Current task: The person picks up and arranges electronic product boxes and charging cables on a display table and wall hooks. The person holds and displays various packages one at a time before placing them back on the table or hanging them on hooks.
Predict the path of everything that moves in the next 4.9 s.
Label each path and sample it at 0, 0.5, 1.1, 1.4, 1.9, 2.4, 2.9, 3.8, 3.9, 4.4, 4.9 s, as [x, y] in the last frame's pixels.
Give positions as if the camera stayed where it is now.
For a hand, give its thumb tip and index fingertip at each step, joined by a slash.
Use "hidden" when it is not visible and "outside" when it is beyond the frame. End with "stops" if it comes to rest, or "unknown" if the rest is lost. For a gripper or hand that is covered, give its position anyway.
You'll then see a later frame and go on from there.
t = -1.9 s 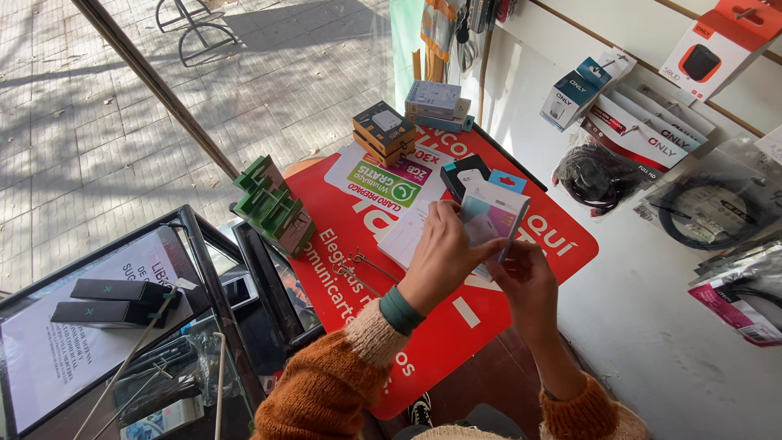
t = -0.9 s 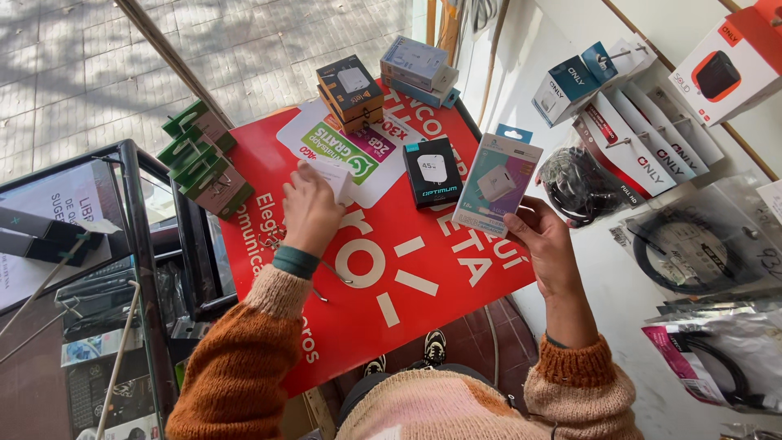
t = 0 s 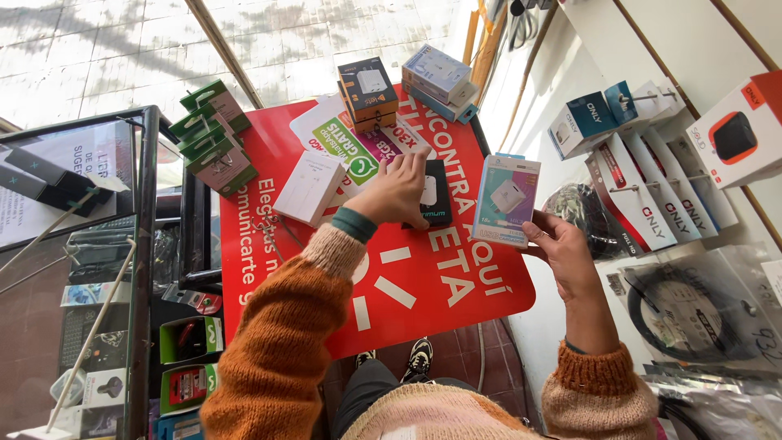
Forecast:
teal and purple charger box: [507, 200] [420, 199] [409, 191] [409, 191] [409, 191] [409, 191] [409, 191] [409, 191] [409, 191] hidden hidden
teal and purple charger box: [439, 100] [439, 100] [439, 100] [439, 100] [439, 100] [439, 100] [445, 88] [450, 144] [445, 167] [437, 200] [434, 196]
black Optimum 45W charger box: [430, 194] [378, 218] [384, 233] stops
lavender 2.6A charger box: [436, 72] [436, 72] [436, 72] [445, 75] [441, 77] [395, 224] [368, 217] stops
left hand: [428, 231]/[428, 148] [384, 259]/[369, 176] [358, 228]/[337, 180] [334, 237]/[322, 215] [322, 238]/[317, 222] [397, 269]/[357, 206] [378, 258]/[332, 229] [383, 253]/[336, 229] [384, 253]/[336, 227] [385, 254]/[333, 223] [384, 251]/[332, 221]
right hand: [521, 224]/[522, 210] [458, 212]/[470, 195] [464, 125]/[489, 97] [450, 98]/[483, 52] [456, 107]/[477, 53] [430, 236]/[389, 175] [451, 110]/[478, 72] [488, 152]/[452, 106] [485, 158]/[441, 131] [469, 177]/[410, 172] [471, 169]/[421, 142]

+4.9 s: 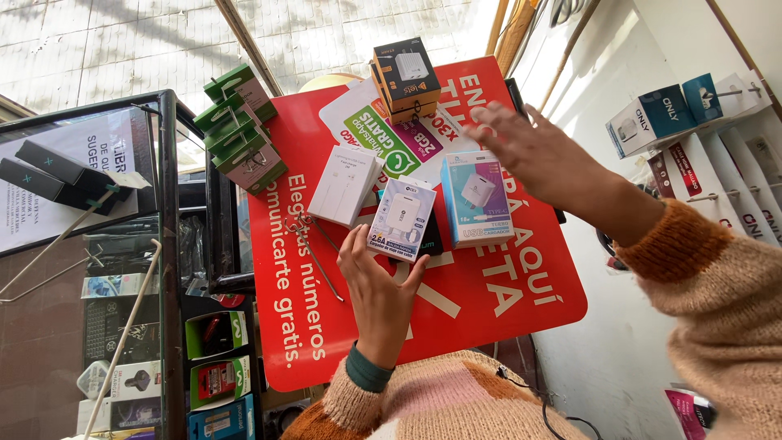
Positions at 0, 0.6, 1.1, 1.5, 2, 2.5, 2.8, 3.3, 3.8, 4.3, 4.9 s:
black Optimum 45W charger box: [431, 236] [431, 236] [431, 236] [431, 236] [431, 236] [431, 236] [431, 236] [431, 236] [431, 236] [431, 236] [410, 216]
lavender 2.6A charger box: [401, 218] [401, 219] [401, 219] [401, 219] [401, 219] [404, 211] [407, 213] [416, 206] [485, 178] [482, 183] [483, 184]
left hand: [422, 256]/[367, 224] [473, 252]/[443, 202] [487, 250]/[449, 207] [506, 256]/[465, 212] [404, 259]/[395, 217] [381, 267]/[370, 220] [387, 274]/[377, 227] [394, 274]/[380, 226] [370, 270]/[355, 232] [376, 269]/[363, 233] [452, 239]/[405, 222]
right hand: [518, 166]/[465, 136] [503, 211]/[510, 191] [508, 216]/[511, 199] [527, 219]/[523, 200] [518, 216]/[532, 182] [434, 251]/[441, 202] [440, 248]/[443, 202] [445, 242]/[460, 199] [509, 223]/[536, 185] [507, 227]/[531, 191] [506, 232]/[530, 196]

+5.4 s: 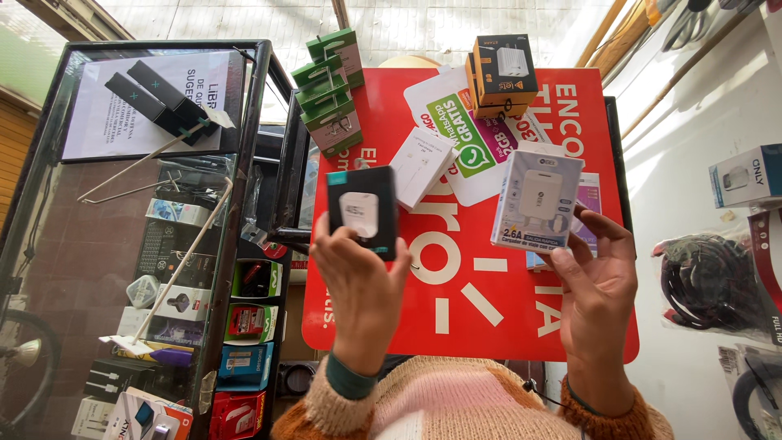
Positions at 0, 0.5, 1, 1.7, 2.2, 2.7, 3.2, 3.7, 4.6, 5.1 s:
plain white cable box: [422, 165] [422, 165] [422, 165] [391, 153] [388, 159] stops
black Optimum 45W charger box: [362, 213] [302, 206] stops
lavender 2.6A charger box: [536, 200] [500, 201] [503, 201] [505, 209] [491, 221] [513, 214] [529, 215] [494, 227] stops
stack of black and orange charger boxes: [501, 73] [501, 73] [501, 73] [501, 73] [501, 73] [501, 73] [501, 73] [501, 73] [486, 55] [428, 225]
left hand: [403, 243]/[359, 236] [333, 225]/[305, 219] [413, 205]/[388, 176] [410, 190]/[375, 163] [458, 241]/[447, 207] [475, 231]/[467, 208] [477, 239]/[473, 222] [463, 242]/[460, 223] [385, 266]/[393, 255] [432, 274]/[382, 184]
right hand: [558, 251]/[589, 220] [527, 246]/[552, 213] [525, 245]/[550, 214] [518, 253]/[536, 222] [501, 262]/[503, 234] [581, 264]/[604, 241] [640, 251]/[662, 235] [507, 105]/[564, 64] [470, 92]/[529, 25] [478, 243]/[411, 178]

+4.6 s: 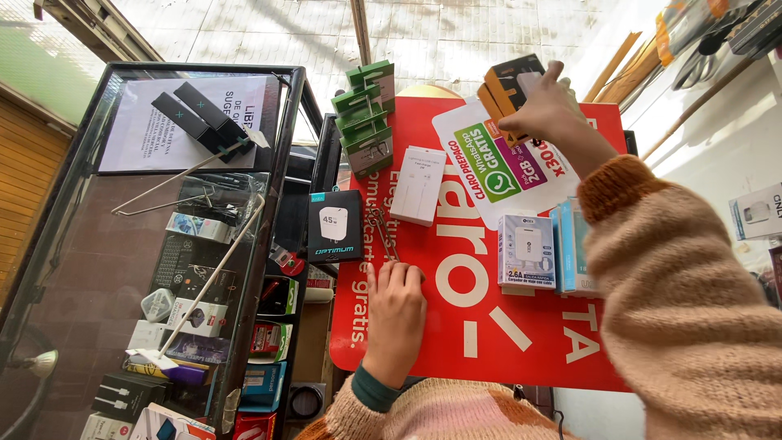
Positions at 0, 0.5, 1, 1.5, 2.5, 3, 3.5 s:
stack of black and orange charger boxes: [513, 94] [462, 252] [456, 252] [464, 248] [477, 246] [496, 246] [482, 244]
left hand: [411, 291]/[420, 280] [464, 301]/[419, 212] [460, 297]/[415, 240] [475, 289]/[423, 245] [474, 303]/[452, 266] [457, 298]/[456, 277] [450, 285]/[446, 264]
right hand: [496, 127]/[554, 68] [508, 271]/[446, 207] [500, 268]/[468, 190] [495, 310]/[498, 257] [507, 284]/[508, 250] [527, 297]/[537, 262] [508, 289]/[519, 255]

